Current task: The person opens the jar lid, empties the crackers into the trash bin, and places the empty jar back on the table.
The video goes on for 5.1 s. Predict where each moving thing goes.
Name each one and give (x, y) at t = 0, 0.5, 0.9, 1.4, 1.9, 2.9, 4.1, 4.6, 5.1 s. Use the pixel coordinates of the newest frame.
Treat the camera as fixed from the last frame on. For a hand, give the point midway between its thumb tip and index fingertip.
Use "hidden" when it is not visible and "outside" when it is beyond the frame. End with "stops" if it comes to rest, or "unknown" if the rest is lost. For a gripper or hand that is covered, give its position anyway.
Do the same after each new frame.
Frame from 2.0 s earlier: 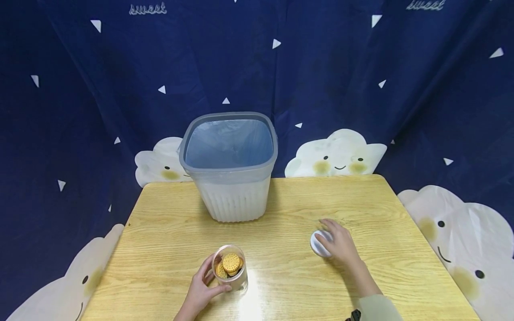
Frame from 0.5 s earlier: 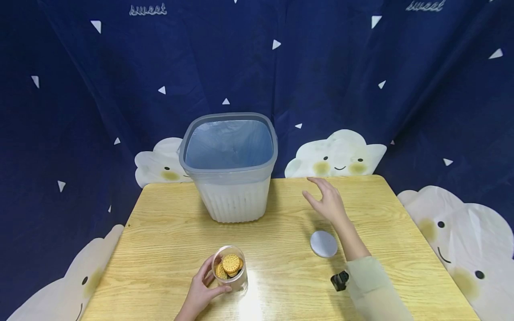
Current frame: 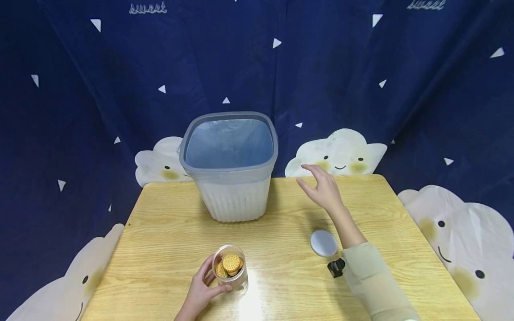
right hand: (302, 173) (296, 162) (292, 155) (285, 145) (280, 138) (275, 132) unknown

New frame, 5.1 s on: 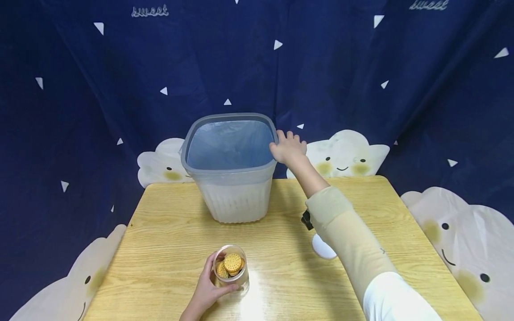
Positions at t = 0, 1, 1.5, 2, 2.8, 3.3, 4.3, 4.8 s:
clear plastic jar: (232, 269) (232, 268) (228, 265) (221, 257) (204, 242) (188, 233) (174, 210) (166, 198)
round yellow crackers: (230, 265) (230, 264) (226, 261) (220, 254) (202, 241) (186, 232) (172, 213) (164, 201)
left hand: (232, 267) (232, 266) (229, 261) (222, 254) (205, 241) (189, 233) (175, 211) (167, 197)

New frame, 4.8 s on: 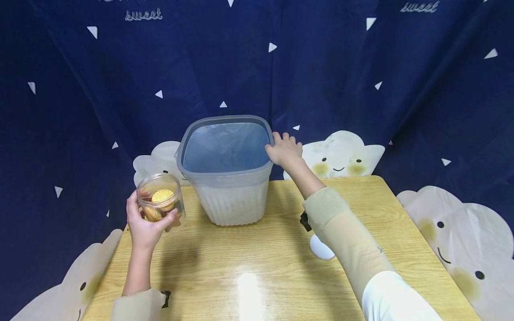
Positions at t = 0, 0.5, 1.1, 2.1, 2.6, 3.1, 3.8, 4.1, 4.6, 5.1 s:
clear plastic jar: (161, 202) (158, 192) (157, 179) (155, 160) (156, 152) (159, 146) (165, 139) (170, 137) (175, 136) (180, 134)
round yellow crackers: (160, 204) (156, 195) (155, 183) (153, 164) (153, 155) (158, 151) (164, 144) (168, 141) (173, 140) (178, 138)
left hand: (163, 201) (159, 191) (159, 177) (156, 158) (157, 149) (163, 143) (171, 137) (176, 135) (180, 134) (188, 132)

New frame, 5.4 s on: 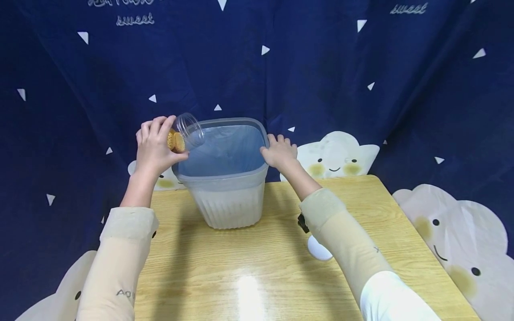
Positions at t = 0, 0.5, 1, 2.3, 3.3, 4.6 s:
clear plastic jar: (176, 137) (177, 138) (179, 138) (185, 140) (189, 142) (191, 141)
round yellow crackers: (175, 141) (177, 143) (187, 143) (198, 146) (201, 154) (203, 159)
left hand: (185, 135) (186, 137) (190, 140) (199, 143) (203, 147) (204, 145)

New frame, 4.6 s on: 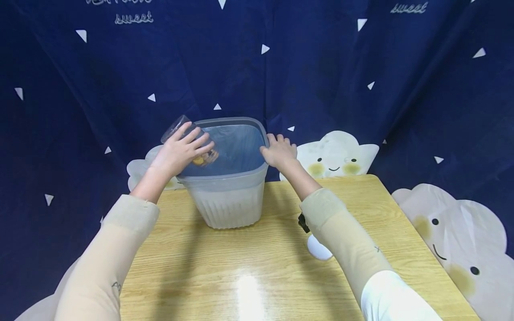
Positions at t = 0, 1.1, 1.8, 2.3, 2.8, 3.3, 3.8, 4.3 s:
clear plastic jar: (190, 141) (188, 131) (190, 132) (187, 132) (187, 135) (183, 141) (176, 150) (174, 160)
left hand: (204, 145) (208, 139) (206, 136) (202, 135) (201, 137) (198, 140) (191, 148) (188, 158)

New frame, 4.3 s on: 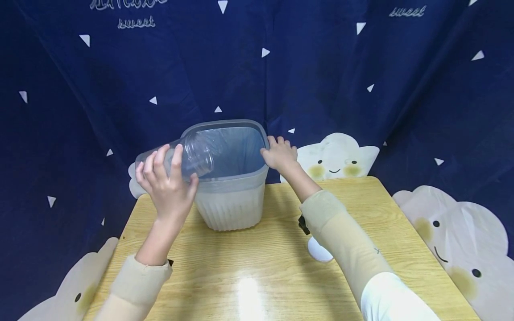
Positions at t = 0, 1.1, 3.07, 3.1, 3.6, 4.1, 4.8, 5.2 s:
clear plastic jar: (175, 161) (190, 194) (227, 238) (228, 238) (238, 247) (244, 255) (251, 262) (254, 266)
left hand: (189, 159) (195, 192) (231, 236) (231, 236) (241, 246) (247, 254) (255, 262) (257, 265)

